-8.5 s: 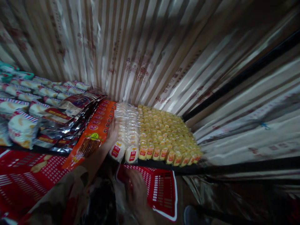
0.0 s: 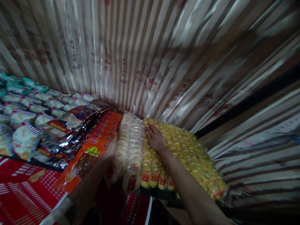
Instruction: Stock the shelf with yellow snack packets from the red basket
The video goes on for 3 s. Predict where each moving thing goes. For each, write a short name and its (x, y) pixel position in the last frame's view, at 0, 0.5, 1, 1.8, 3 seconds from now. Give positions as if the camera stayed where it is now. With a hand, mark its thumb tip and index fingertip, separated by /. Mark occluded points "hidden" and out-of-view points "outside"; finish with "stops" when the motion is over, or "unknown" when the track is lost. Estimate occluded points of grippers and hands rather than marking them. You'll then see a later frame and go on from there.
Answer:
round white rice cracker packet: (112, 171) (112, 171) (111, 171) (112, 173) (115, 178)
round white rice cracker packet: (131, 181) (131, 181) (130, 179) (133, 171) (131, 173)
right hand: (147, 132)/(146, 127) (151, 128)/(149, 124) (137, 191)/(132, 179) (130, 198)/(126, 180) (155, 171)/(152, 156)

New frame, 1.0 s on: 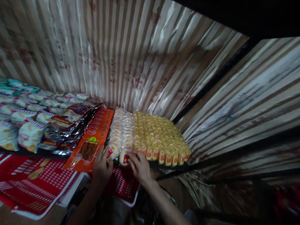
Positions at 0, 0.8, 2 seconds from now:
left hand: (110, 157)/(109, 147) (113, 155)/(108, 145) (133, 162)/(135, 156)
right hand: (131, 159)/(127, 152) (126, 168)/(123, 155) (143, 145)/(141, 136)

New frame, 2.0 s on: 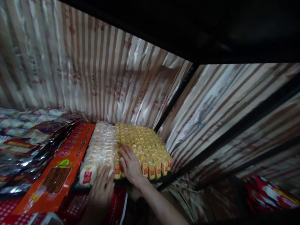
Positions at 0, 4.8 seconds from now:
right hand: (122, 160)/(120, 150) (140, 129)/(142, 128)

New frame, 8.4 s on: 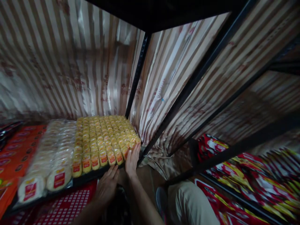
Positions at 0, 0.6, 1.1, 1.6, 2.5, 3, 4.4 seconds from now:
left hand: (111, 180)/(118, 170) (123, 172)/(126, 165) (119, 168)/(122, 159) (127, 170)/(129, 162) (126, 168)/(130, 163) (125, 168)/(130, 164) (128, 169)/(131, 165)
right hand: (131, 150)/(138, 144) (136, 145)/(142, 141) (126, 161)/(126, 154) (125, 145)/(124, 140) (118, 134)/(122, 128) (124, 131)/(129, 127) (129, 154)/(129, 153)

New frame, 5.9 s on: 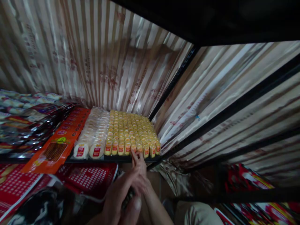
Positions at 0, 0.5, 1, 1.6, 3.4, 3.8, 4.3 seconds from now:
right hand: (135, 159)/(132, 150) (131, 157)/(130, 148) (122, 158)/(121, 147) (111, 156)/(106, 146) (90, 152)/(91, 142) stops

